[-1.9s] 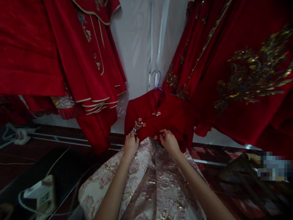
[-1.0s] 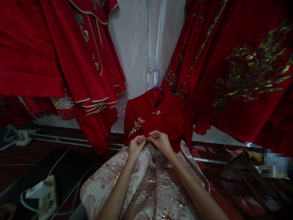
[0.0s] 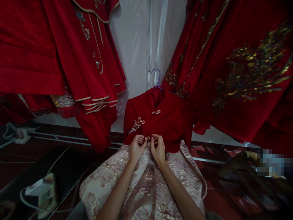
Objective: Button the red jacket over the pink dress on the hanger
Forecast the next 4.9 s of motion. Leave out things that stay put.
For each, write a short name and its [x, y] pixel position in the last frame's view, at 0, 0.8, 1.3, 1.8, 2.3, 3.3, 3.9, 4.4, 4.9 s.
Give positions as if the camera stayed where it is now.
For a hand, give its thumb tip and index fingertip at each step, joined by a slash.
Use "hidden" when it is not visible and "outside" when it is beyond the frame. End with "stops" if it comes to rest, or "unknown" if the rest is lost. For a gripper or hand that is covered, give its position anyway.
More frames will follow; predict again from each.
red cropped jacket: [157, 119] [158, 120] [159, 120] [158, 120] [158, 121] [159, 120] [161, 121] [162, 121] [164, 122]
left hand: [145, 141]/[144, 138] [146, 141]/[146, 140] [146, 142]/[146, 140] [146, 143]/[145, 141] [146, 143]/[146, 140] [142, 126]/[143, 125] [142, 119]/[143, 119] [144, 120]/[144, 121] [158, 113]/[158, 112]
right hand: [153, 139]/[152, 136] [153, 143]/[151, 140] [152, 143]/[152, 141] [152, 144]/[151, 141] [152, 145]/[151, 139] [155, 141]/[155, 139] [160, 139]/[159, 138] [159, 140]/[158, 139] [166, 147]/[164, 146]

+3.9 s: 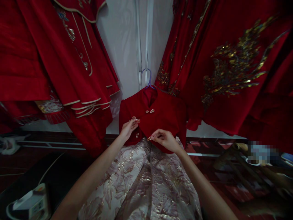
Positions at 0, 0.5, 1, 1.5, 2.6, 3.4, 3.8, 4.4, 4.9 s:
red cropped jacket: [153, 120] [153, 120] [155, 121] [156, 119] [151, 101] [157, 117] stops
pink brocade dress: [144, 180] [144, 180] [144, 180] [144, 180] [144, 180] [147, 170] [146, 172] [147, 174] [148, 181]
left hand: [135, 120]/[136, 120] [137, 120]/[137, 122] [150, 113]/[150, 111] [152, 113]/[154, 113] unknown
right hand: [152, 138]/[152, 137] [151, 139]/[151, 138] [159, 146]/[157, 144] [160, 123]/[157, 121] [170, 102]/[173, 98] [182, 98]/[181, 99] [187, 118]/[186, 120] [195, 112]/[195, 112] [198, 108]/[197, 108]

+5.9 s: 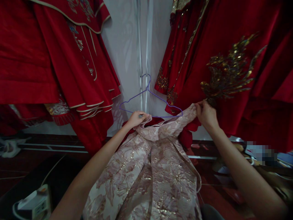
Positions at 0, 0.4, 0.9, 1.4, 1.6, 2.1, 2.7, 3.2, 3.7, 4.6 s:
red cropped jacket: [157, 120] [157, 120] [157, 120] [157, 120] [157, 120] [157, 120] [122, 129] [127, 120] stops
pink brocade dress: [149, 171] [149, 171] [149, 167] [148, 165] [148, 165] [148, 164] [148, 161] [148, 163] [148, 165] [145, 173]
left hand: [149, 115]/[149, 117] [152, 115]/[152, 117] [134, 106]/[135, 106] [118, 112]/[119, 113] [118, 112]/[119, 112] [126, 101]/[129, 102] [118, 125]/[116, 128] [139, 96]/[136, 101] [145, 95]/[144, 97] [135, 100]/[134, 104]
right hand: [197, 105]/[196, 104] [187, 99]/[188, 98] [173, 98]/[173, 98] [172, 98]/[174, 98] [172, 98]/[174, 98] [172, 98]/[174, 100] [171, 98]/[173, 100] [173, 97]/[177, 99] [169, 99]/[173, 101] [151, 110]/[151, 107]

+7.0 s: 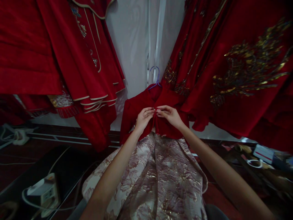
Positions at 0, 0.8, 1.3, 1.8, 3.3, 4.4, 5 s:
left hand: [153, 114]/[152, 109] [155, 113]/[154, 110] [155, 112]/[155, 110] [156, 112]/[156, 109] [152, 122]/[155, 123] [138, 121]/[137, 117] [139, 120]/[138, 117]
right hand: [160, 112]/[158, 109] [156, 110]/[155, 106] [157, 111]/[156, 106] [157, 111]/[156, 106] [145, 127]/[148, 119] [142, 121]/[143, 118] [141, 120]/[142, 118]

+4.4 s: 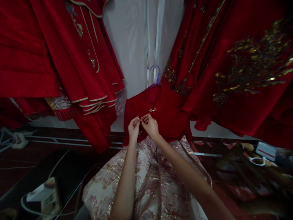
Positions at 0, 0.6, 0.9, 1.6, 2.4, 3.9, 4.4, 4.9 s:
left hand: [139, 121]/[138, 118] [140, 121]/[139, 118] [141, 121]/[140, 118] [138, 125]/[136, 121] [143, 137]/[143, 134] [142, 137]/[142, 135] [143, 133]/[143, 134] [146, 136]/[145, 136]
right hand: [143, 122]/[144, 119] [142, 121]/[143, 118] [144, 118]/[144, 118] [147, 122]/[144, 121] [152, 137]/[152, 134] [147, 135]/[146, 131] stops

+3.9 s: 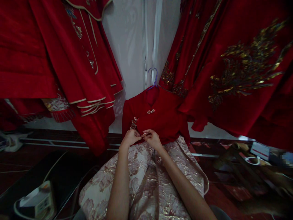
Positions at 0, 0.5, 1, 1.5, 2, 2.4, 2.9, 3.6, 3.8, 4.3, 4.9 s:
left hand: [140, 138]/[140, 137] [141, 134]/[141, 135] [144, 137]/[143, 137] [141, 139]/[140, 135] [144, 137]/[141, 136] [144, 138]/[141, 136] [145, 141]/[145, 139] [138, 122]/[139, 121] [138, 121]/[139, 120] [145, 115]/[148, 114] [156, 112]/[156, 111]
right hand: [145, 136]/[143, 133] [144, 134]/[144, 132] [145, 134]/[144, 133] [148, 141]/[148, 137] [148, 142]/[147, 134] [148, 142]/[146, 137] [148, 142]/[149, 136] [151, 141]/[151, 137] [151, 141]/[151, 137] [153, 142]/[153, 138] [154, 142]/[156, 138]

